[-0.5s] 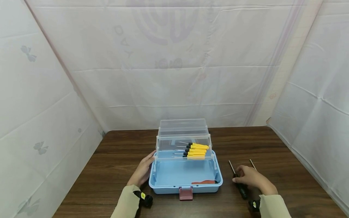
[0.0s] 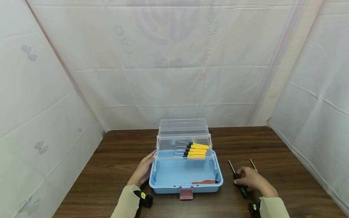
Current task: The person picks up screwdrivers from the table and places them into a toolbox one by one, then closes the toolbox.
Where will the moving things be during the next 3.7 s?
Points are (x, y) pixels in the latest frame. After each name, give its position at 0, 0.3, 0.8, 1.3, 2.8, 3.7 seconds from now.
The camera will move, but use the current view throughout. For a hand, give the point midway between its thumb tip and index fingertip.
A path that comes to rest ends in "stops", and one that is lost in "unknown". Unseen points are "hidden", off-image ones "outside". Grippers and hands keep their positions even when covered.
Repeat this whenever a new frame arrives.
black-handled screwdriver: (237, 179) (237, 179) (236, 178) (234, 174) (229, 151) hidden
right hand: (232, 179) (232, 179) (232, 179) (230, 175) (225, 153) unknown

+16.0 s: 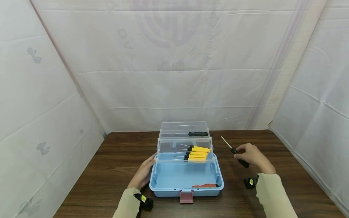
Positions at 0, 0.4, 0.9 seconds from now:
black-handled screwdriver: (234, 151) (229, 145) hidden
right hand: (232, 155) (226, 149) unknown

